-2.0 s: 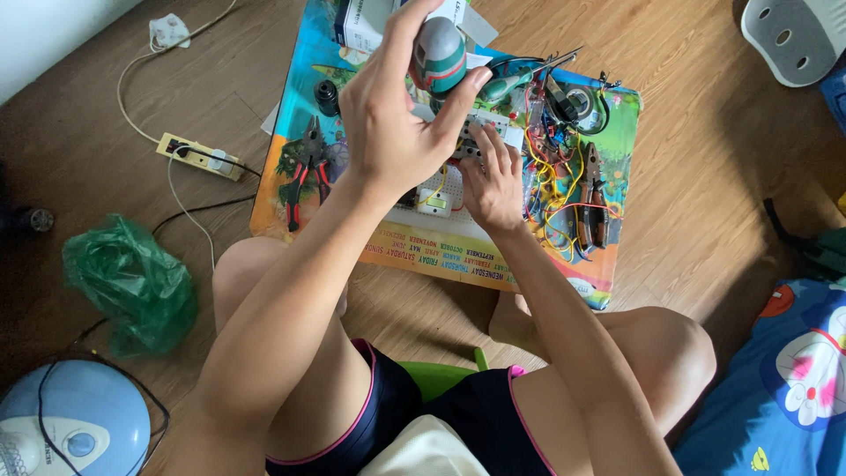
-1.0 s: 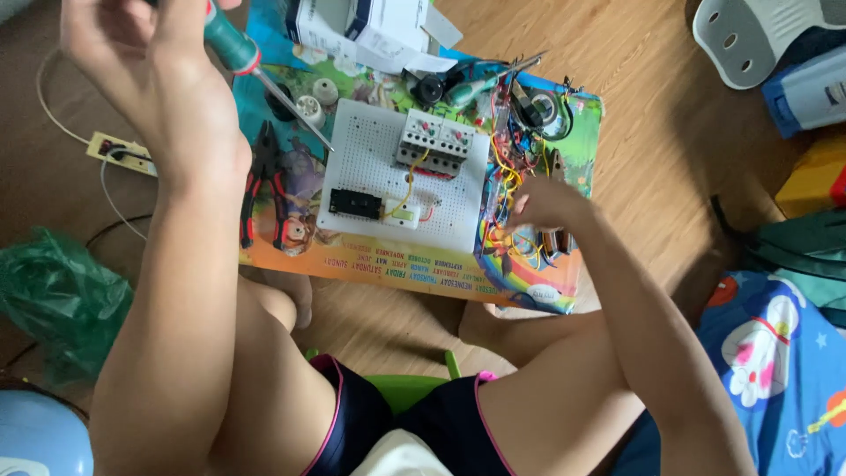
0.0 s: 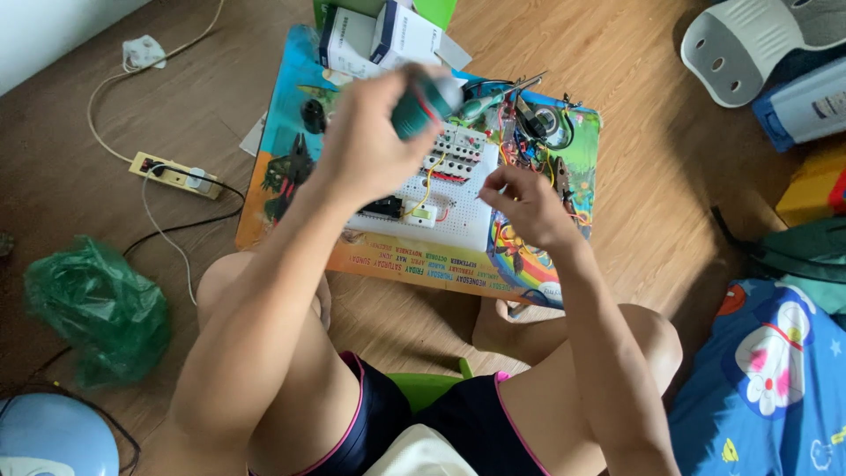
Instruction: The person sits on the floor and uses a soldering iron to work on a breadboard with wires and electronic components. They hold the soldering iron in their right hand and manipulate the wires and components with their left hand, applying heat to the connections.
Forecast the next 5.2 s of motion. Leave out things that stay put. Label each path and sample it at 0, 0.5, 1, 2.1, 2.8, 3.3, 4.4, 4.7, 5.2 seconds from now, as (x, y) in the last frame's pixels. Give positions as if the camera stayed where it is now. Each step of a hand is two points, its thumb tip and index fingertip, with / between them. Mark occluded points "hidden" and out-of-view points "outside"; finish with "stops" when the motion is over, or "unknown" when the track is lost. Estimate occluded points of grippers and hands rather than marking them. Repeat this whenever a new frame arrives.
green and red handled screwdriver: (418, 112) (460, 156) (473, 165) (459, 149) (444, 140) (442, 130) (479, 176) (464, 159) (455, 147)
short red wire: hidden (492, 181) (488, 190) (497, 162) (487, 171) (493, 157) (499, 162) (500, 163) (493, 160)
left hand: (441, 124)/(451, 81) (465, 147)/(504, 107) (479, 156)/(515, 112) (475, 160)/(483, 142) (475, 162)/(459, 150) (473, 149)/(455, 143) (486, 196)/(495, 185) (480, 185)/(481, 175) (470, 174)/(467, 167)
right hand: (483, 191)/(486, 198) (485, 197)/(481, 205) (482, 205)/(473, 211) (506, 182)/(501, 191) (502, 181)/(503, 186) (507, 180)/(509, 174) (533, 161)/(523, 170) (523, 161)/(514, 165) (525, 159)/(513, 153)

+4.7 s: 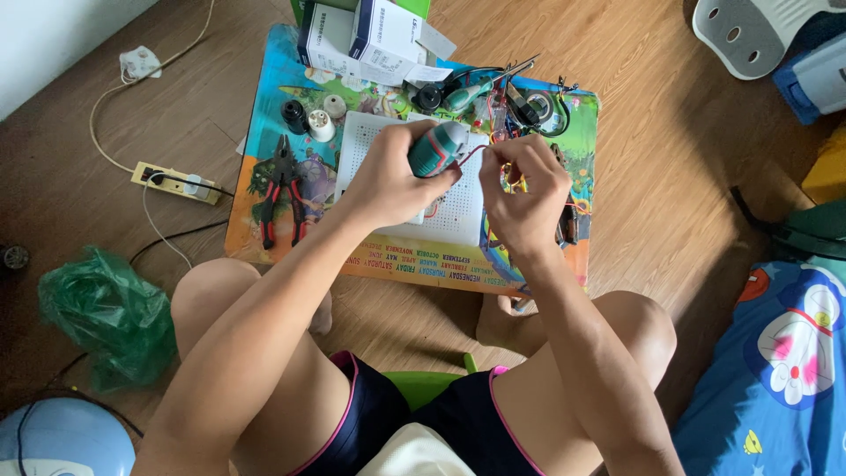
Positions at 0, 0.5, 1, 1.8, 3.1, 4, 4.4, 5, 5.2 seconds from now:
green and red handled screwdriver: (432, 151) (424, 139) (443, 166) (554, 129) (502, 102) (482, 92) (472, 100) stops
short red wire: (471, 153) (464, 151) hidden hidden hidden hidden (411, 151) (405, 180) (407, 181)
left hand: (450, 177)/(451, 167) (441, 166)/(437, 159) (462, 188)/(465, 174) (404, 163)/(420, 169) (399, 174)/(404, 185) (412, 161)/(409, 160) (396, 152)/(395, 149) (374, 176)/(386, 180) (392, 177)/(394, 181)
right hand: (495, 150)/(485, 155) (498, 147)/(486, 141) (459, 169)/(450, 156) (621, 122)/(618, 109) (469, 96)/(514, 70) (451, 100)/(489, 57) (469, 112)/(466, 65) (477, 107)/(480, 62) (471, 108)/(473, 64)

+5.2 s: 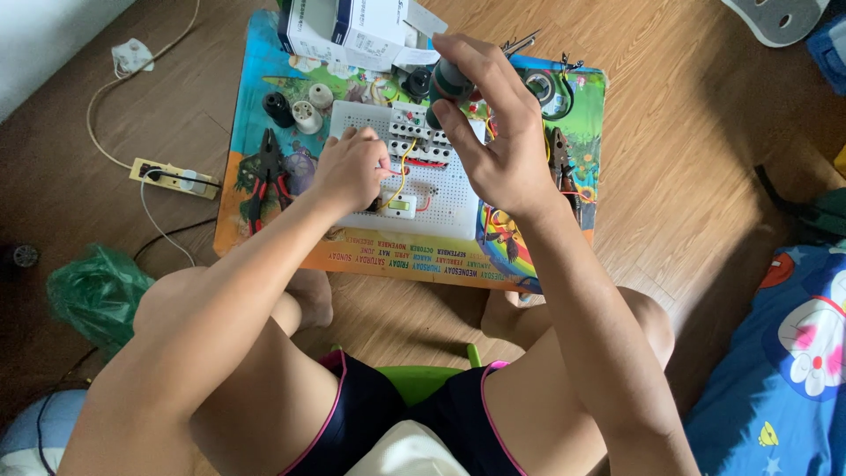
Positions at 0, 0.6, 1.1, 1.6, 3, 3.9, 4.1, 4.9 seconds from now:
left hand: (381, 169)/(382, 172) (391, 175)/(390, 176) (386, 162)/(392, 174) (385, 177)/(394, 180) (391, 167)/(401, 144) (392, 166)/(403, 143) (395, 165)/(404, 143) (394, 163)/(406, 158)
right hand: (441, 98)/(437, 48) (447, 92)/(453, 37) (448, 90)/(455, 37) (446, 90)/(453, 34) (464, 102)/(461, 33) (458, 95)/(450, 61) (432, 106)/(444, 67) (461, 91)/(448, 64)

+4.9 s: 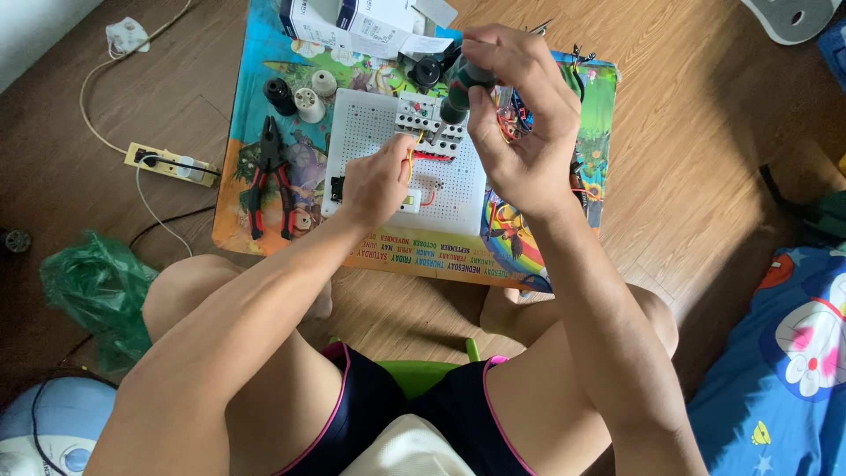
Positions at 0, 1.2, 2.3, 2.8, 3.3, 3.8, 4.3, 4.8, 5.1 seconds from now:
left hand: (398, 155)/(410, 150) (418, 166)/(414, 151) (399, 169)/(407, 184) (415, 175)/(418, 198) (439, 174)/(438, 187) (442, 165)/(438, 173) (425, 171)/(421, 175) (420, 170)/(408, 188) (437, 164)/(428, 164)

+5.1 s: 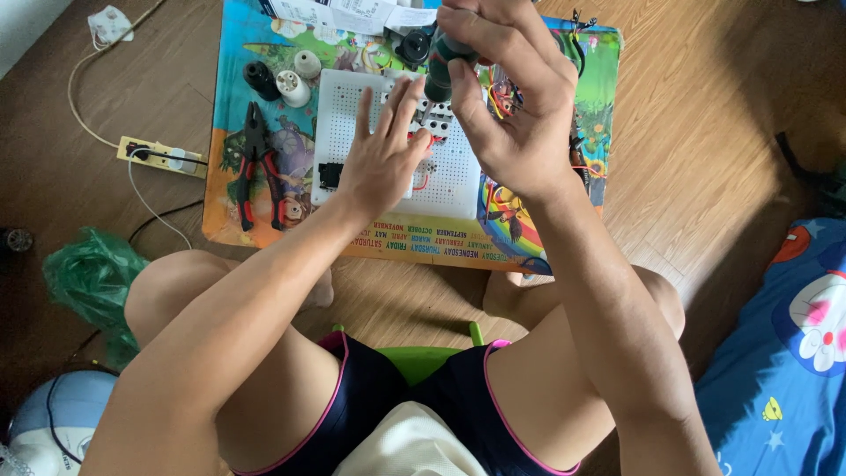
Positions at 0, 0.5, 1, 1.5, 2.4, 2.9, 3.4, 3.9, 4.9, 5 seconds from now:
short red wire: (425, 153) (433, 157) (440, 161) (449, 169) (429, 152) (415, 147) (414, 144) hidden hidden hidden
left hand: (427, 146)/(417, 146) (430, 145)/(416, 149) (416, 170)/(412, 184) (413, 172)/(415, 183) (415, 141)/(410, 163) (397, 153)/(395, 175) (405, 144)/(397, 165) (406, 139)/(401, 149) (411, 132)/(403, 141) (409, 128)/(404, 138)
right hand: (460, 58)/(443, 24) (461, 58)/(442, 26) (429, 68)/(433, 21) (453, 53)/(437, 10) (454, 57)/(456, 10) (461, 50)/(451, 16) (458, 55)/(447, 21) stops

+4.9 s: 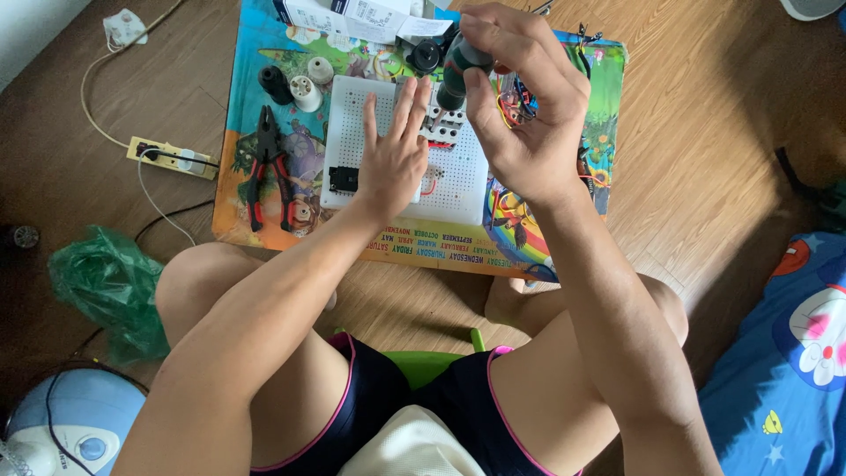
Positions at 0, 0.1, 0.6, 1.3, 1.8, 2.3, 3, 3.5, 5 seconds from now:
left hand: (419, 138)/(411, 146) (418, 134)/(412, 144) (423, 138)/(419, 137) (422, 134)/(417, 144) (426, 135)/(421, 124) (423, 134)/(422, 127) (426, 137)/(420, 137) (427, 142)/(417, 156) (424, 138)/(417, 146)
right hand: (475, 66)/(465, 34) (475, 64)/(466, 34) (437, 91)/(468, 42) (473, 70)/(470, 38) (441, 76)/(454, 47) (434, 83)/(459, 56) (467, 75)/(473, 24) (451, 73)/(474, 21) (424, 107)/(454, 45)

